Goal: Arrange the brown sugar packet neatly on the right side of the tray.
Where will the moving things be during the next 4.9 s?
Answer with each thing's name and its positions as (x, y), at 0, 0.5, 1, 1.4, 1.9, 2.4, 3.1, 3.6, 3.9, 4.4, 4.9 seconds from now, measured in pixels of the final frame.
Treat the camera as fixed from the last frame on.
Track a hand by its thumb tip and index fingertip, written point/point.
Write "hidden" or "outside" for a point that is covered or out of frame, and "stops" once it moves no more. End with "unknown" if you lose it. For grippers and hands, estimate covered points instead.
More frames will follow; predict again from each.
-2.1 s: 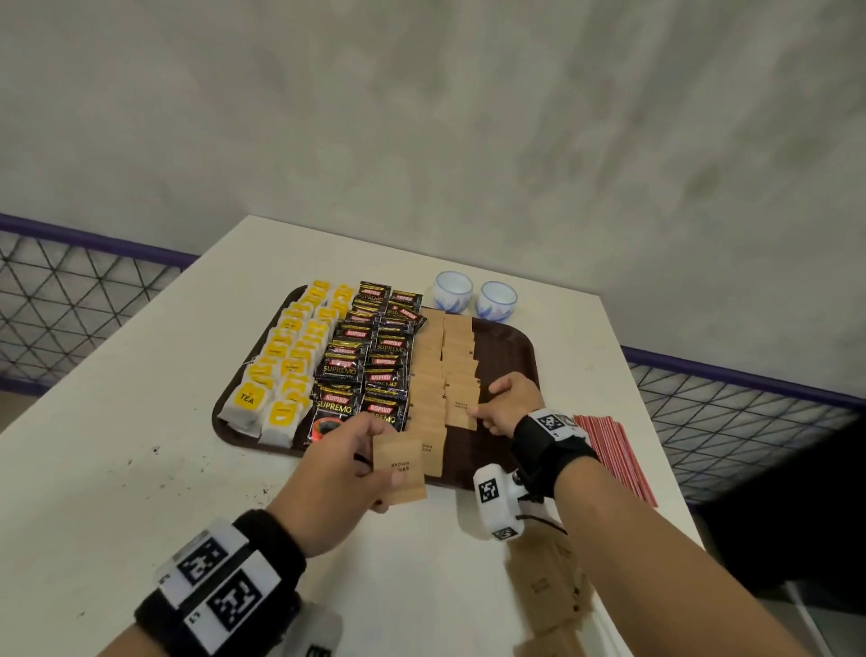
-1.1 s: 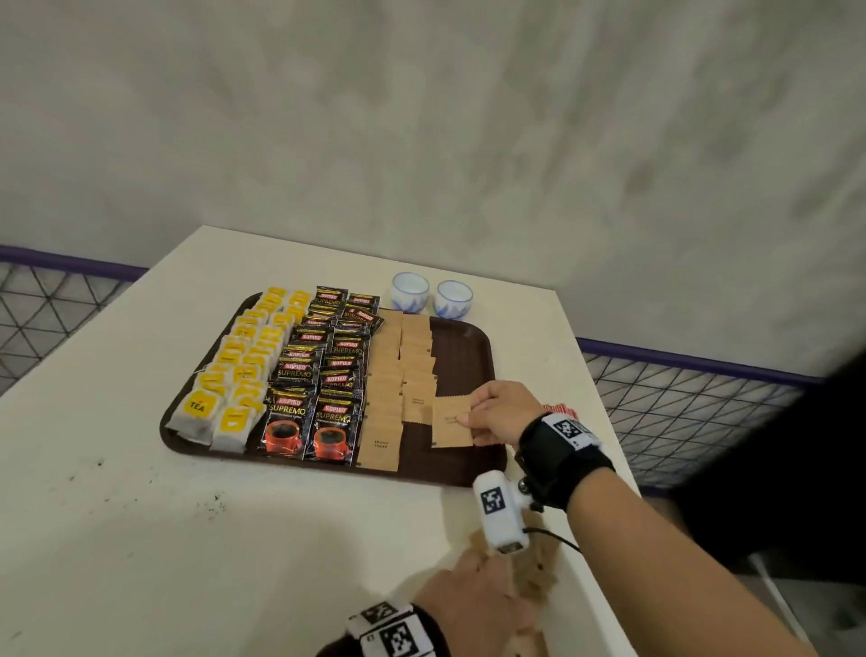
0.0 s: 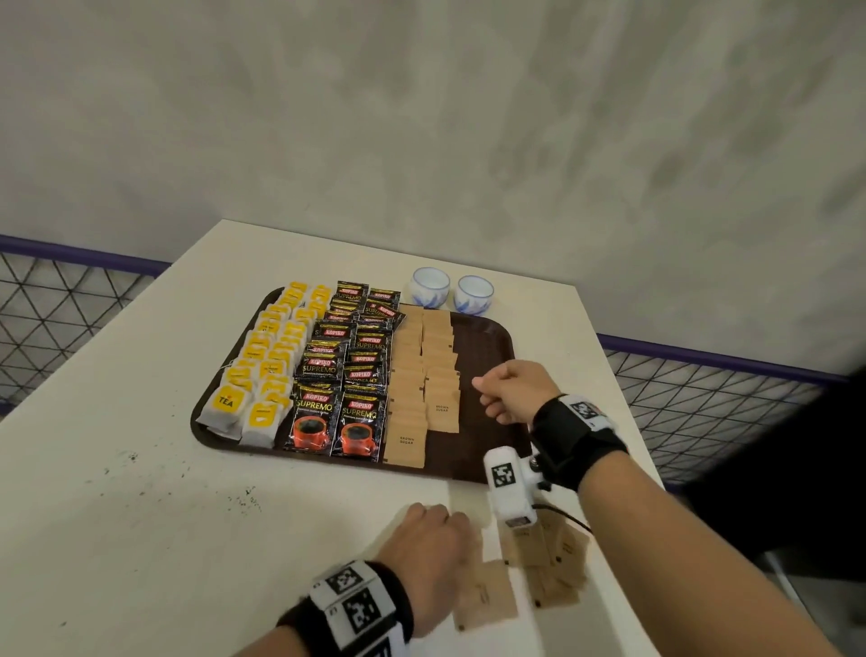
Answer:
brown sugar packet: (470, 549) (465, 438) (447, 425) (441, 418) (441, 418) hidden hidden hidden hidden hidden hidden
brown sugar packet: (486, 595) (486, 595) (465, 579) (421, 454) (457, 436) (441, 434) (444, 435) hidden hidden hidden hidden
brown sugar packet: hidden hidden hidden hidden hidden hidden (538, 536) (460, 449) (446, 436) (442, 452) hidden
brown sugar packet: hidden hidden hidden hidden hidden hidden hidden (534, 555) (538, 504) (465, 442) (451, 445)
left hand: (458, 557)/(464, 534) (473, 492)/(444, 436) (447, 580)/(444, 525) (415, 455)/(418, 442) (459, 558)/(448, 528) (482, 573)/(471, 524) (522, 564)/(515, 501) (461, 449)/(477, 446) (448, 444)/(458, 416) (427, 448)/(437, 397) (428, 427)/(428, 381)
right hand: (473, 379)/(482, 384) (472, 440)/(478, 432) (471, 426)/(466, 421) (460, 396)/(461, 405) (462, 438)/(473, 421) (449, 421)/(472, 403) (550, 548)/(555, 500) (539, 541)/(548, 533) (543, 496)/(554, 493) (473, 428)/(482, 424) (456, 439)/(455, 420)

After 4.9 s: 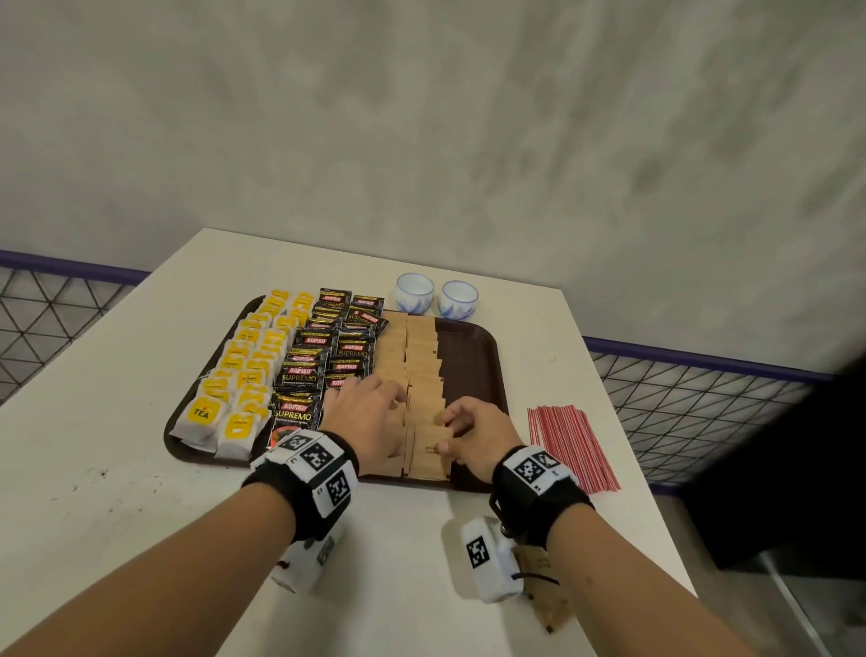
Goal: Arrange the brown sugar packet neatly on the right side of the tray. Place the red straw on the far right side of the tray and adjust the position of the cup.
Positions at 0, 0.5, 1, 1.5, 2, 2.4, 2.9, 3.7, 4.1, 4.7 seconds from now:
brown sugar packet: hidden (534, 556) (528, 557) (478, 515) (386, 446) stops
brown sugar packet: hidden hidden hidden (497, 582) (435, 446) (420, 455) (420, 465) (420, 465) hidden hidden
brown sugar packet: hidden (539, 628) (539, 628) (539, 628) (539, 628) (539, 628) (525, 608) (433, 443) (428, 454) (426, 456)
left hand: (408, 436)/(409, 388) (425, 440)/(429, 406) (528, 582)/(512, 517) (470, 499)/(470, 501) (386, 429)/(390, 421) (378, 444)/(387, 403) (433, 458)/(440, 419) (360, 499)/(361, 463) (345, 497)/(339, 491) (296, 536)/(297, 515)
right hand: (438, 447)/(437, 427) (541, 556)/(558, 522) (527, 583)/(524, 564) (491, 553)/(487, 548) (447, 448)/(454, 442) (433, 452)/(445, 427) (524, 638)/(542, 577) (446, 441)/(436, 450) (435, 454)/(451, 451) (527, 448)/(591, 431)

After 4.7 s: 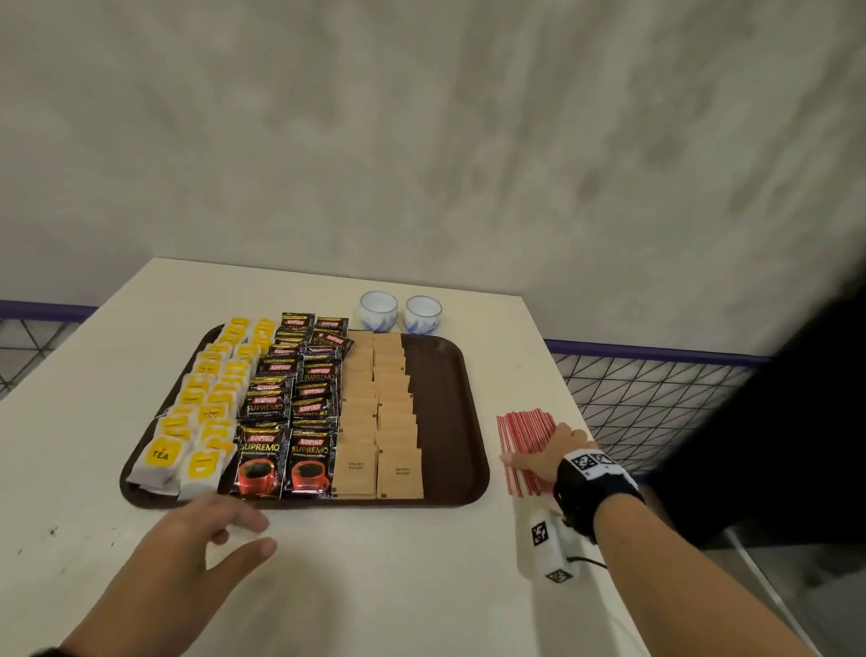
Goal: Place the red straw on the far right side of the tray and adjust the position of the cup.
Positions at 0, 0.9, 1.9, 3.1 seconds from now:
dark brown serving tray: (315, 413) (318, 414) (315, 496) (338, 497)
left hand: (270, 572)/(270, 549) (245, 569)/(249, 501) (163, 653)/(196, 629) (350, 393)/(327, 370)
right hand: (499, 454)/(558, 432) (475, 496)/(449, 489) (494, 622)/(493, 652) (519, 454)/(553, 417)

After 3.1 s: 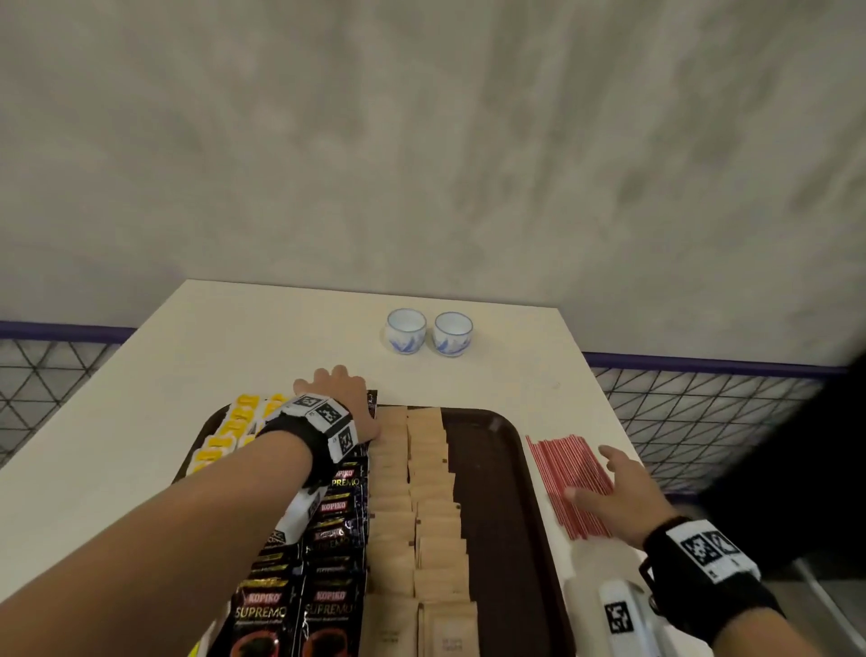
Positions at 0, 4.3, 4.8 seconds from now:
bunch of red straws: (571, 481) (627, 525) (553, 489)
right hand: (562, 491)/(599, 447) (588, 508)/(590, 511) (520, 489)/(521, 477)

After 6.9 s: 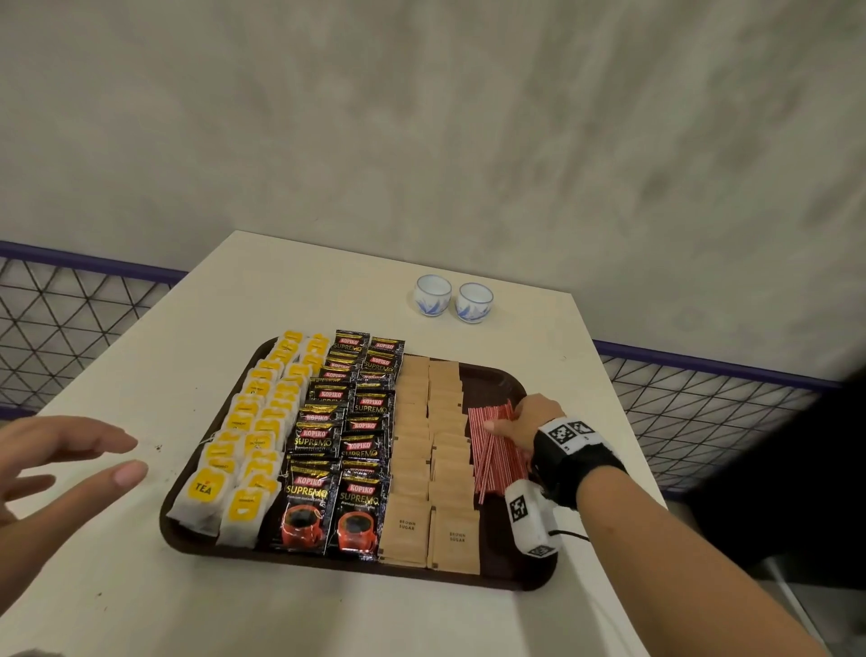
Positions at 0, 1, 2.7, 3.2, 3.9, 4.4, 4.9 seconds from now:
blue and white cup: (433, 294) (433, 294) (433, 294) (433, 294) (433, 294) (443, 295) (524, 341)
blue and white cup: (474, 302) (474, 302) (474, 302) (474, 302) (474, 302) (482, 305) (567, 383)
left hand: (95, 476)/(100, 446) (126, 474)/(127, 442) unknown
right hand: (480, 425)/(512, 425) (478, 503)/(472, 424) unknown

